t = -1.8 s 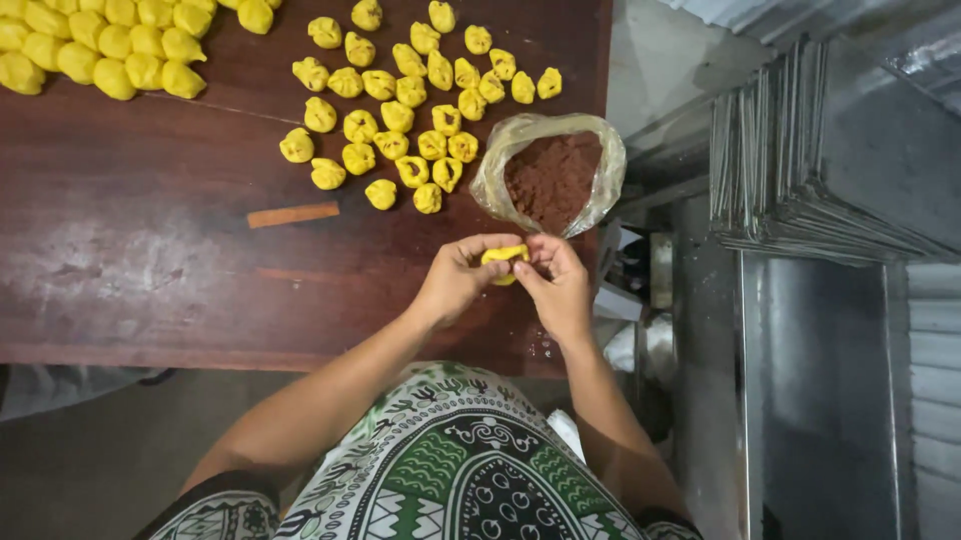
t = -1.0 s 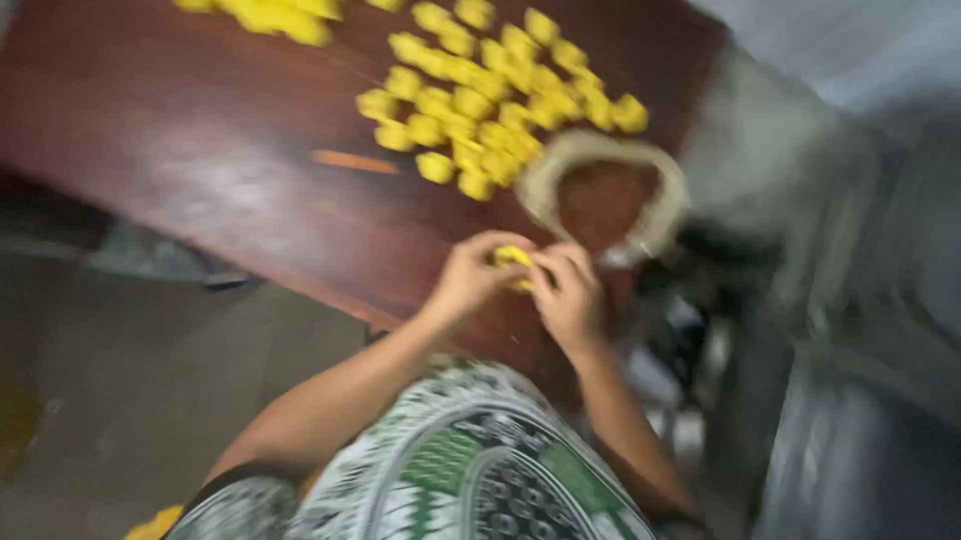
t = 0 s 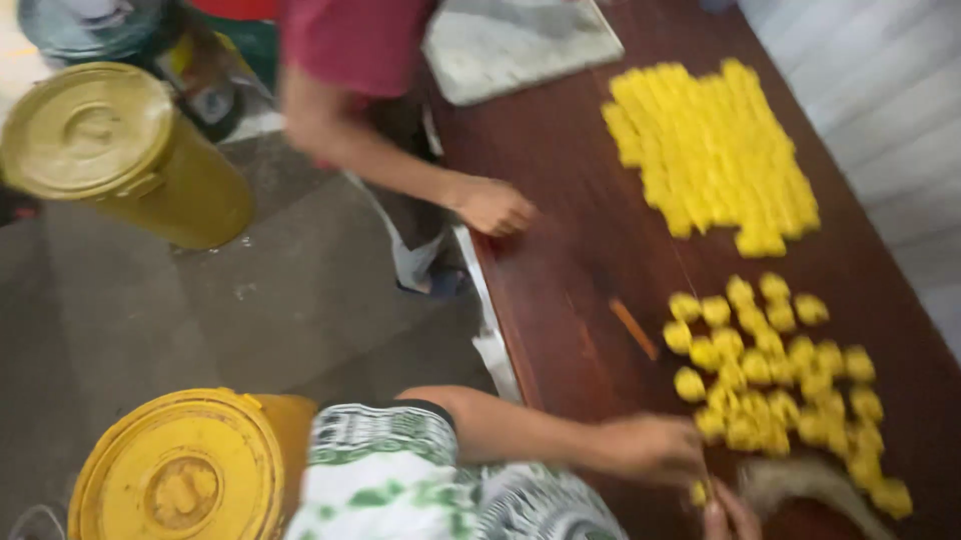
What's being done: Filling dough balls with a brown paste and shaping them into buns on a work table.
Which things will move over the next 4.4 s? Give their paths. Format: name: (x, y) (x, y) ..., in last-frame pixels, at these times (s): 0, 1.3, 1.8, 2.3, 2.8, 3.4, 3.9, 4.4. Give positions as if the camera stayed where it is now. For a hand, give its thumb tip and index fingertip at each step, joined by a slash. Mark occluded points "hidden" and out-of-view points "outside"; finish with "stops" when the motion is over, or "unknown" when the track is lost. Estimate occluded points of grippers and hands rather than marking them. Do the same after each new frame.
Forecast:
yellow filled dough bun: (698, 489) (618, 406) (694, 298) (759, 205) stops
yellow dough ball: hidden hidden hidden hidden hidden hidden (706, 277) (612, 384)
left hand: (681, 483)/(691, 473) (635, 398)/(649, 405) (806, 202)/(812, 200) (619, 277)/(636, 261) (602, 165)/(618, 131) (691, 128)/(697, 120) (680, 277)/(716, 266) (629, 367)/(643, 341)

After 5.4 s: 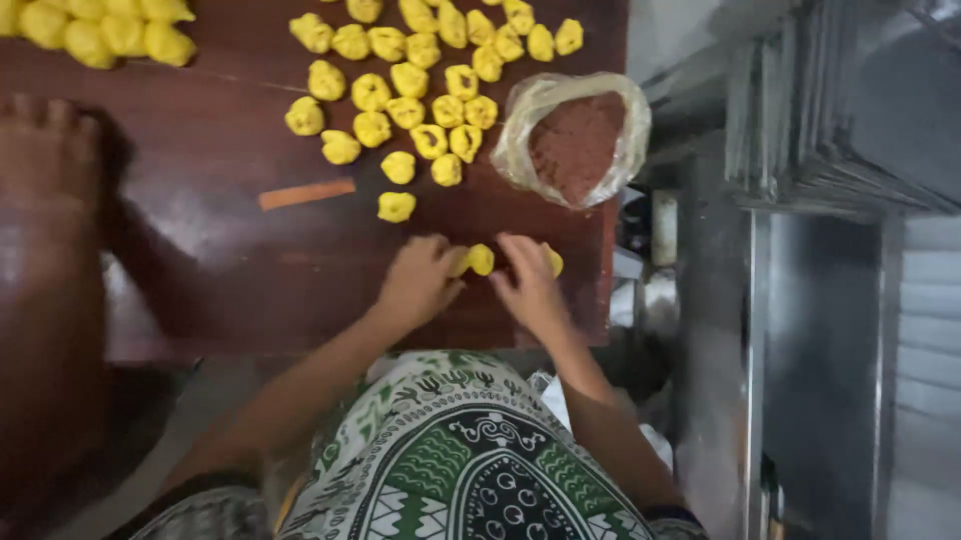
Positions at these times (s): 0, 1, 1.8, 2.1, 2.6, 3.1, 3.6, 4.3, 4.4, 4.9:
yellow dough ball: (458, 266) (490, 306) (453, 292) (447, 294) (509, 266) (514, 262) (529, 274) (397, 261) (347, 225) (369, 208)
yellow dough ball: (396, 207) (396, 207) (396, 207) (396, 207) (396, 207) (396, 207) (396, 207) (396, 207) (396, 207) (418, 243)
left hand: (443, 276)/(453, 251) (494, 244)/(488, 204) (439, 285)/(430, 273) (436, 285)/(430, 274) (472, 239)/(485, 225) (500, 254)/(501, 226) (513, 285)/(514, 239) (386, 258)/(388, 244) (343, 225)/(351, 214) (417, 260)/(424, 242)
right hand: (497, 274)/(506, 238) (614, 281)/(618, 264) (620, 174)/(614, 145) (630, 179)/(627, 159) (547, 294)/(526, 240) (552, 274)/(542, 243) (526, 281)/(531, 252) (488, 268)/(486, 232) (513, 263)/(509, 237) (588, 292)/(583, 278)

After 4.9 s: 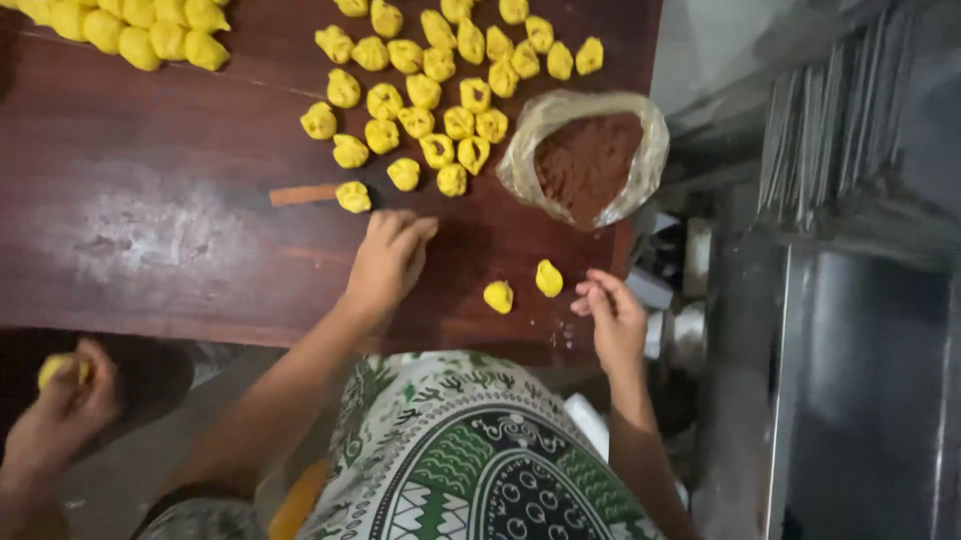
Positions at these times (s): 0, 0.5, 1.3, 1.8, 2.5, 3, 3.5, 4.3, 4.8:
yellow dough ball: (425, 228) (429, 237) (435, 250) (445, 222) (461, 203) (456, 205) (517, 223) (490, 239) (531, 234)
left hand: (420, 241)/(429, 223) (464, 199)/(450, 155) (440, 250)/(434, 236) (448, 212)/(444, 206) (468, 207)/(464, 187) (449, 189)/(454, 181) (514, 213)/(521, 203) (480, 273)/(476, 217) (495, 257)/(498, 237)
right hand: (596, 287)/(592, 272) (609, 269)/(604, 254) (606, 152)/(610, 129) (626, 183)/(613, 157) (594, 209)/(587, 165) (602, 182)/(592, 155) (570, 264)/(539, 219) (501, 249)/(498, 224) (517, 255)/(512, 234)

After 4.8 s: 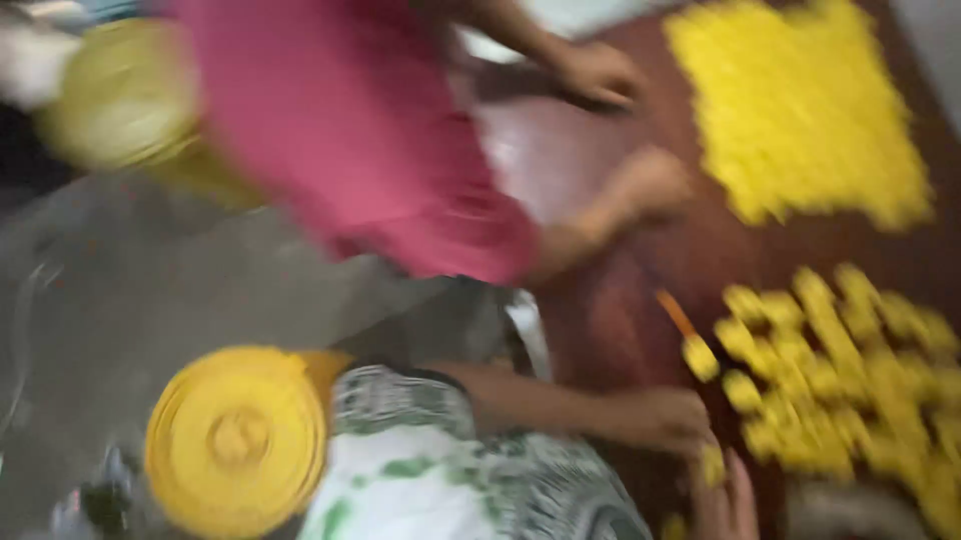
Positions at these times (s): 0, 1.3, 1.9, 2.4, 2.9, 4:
yellow dough ball: (710, 462) (618, 228) stops
yellow dough ball: (674, 528) (689, 458) (697, 450) (704, 442) (693, 431) (779, 473)
left hand: (690, 453)/(705, 443) (634, 269)/(659, 238) (689, 366)/(714, 327) (720, 390)/(745, 362) (650, 411)/(676, 386) (736, 444)/(745, 427)
right hand: (690, 465)/(703, 448) (663, 461)/(687, 452) (679, 462)/(708, 447) outside (844, 513)/(890, 507) (726, 508)/(764, 462)

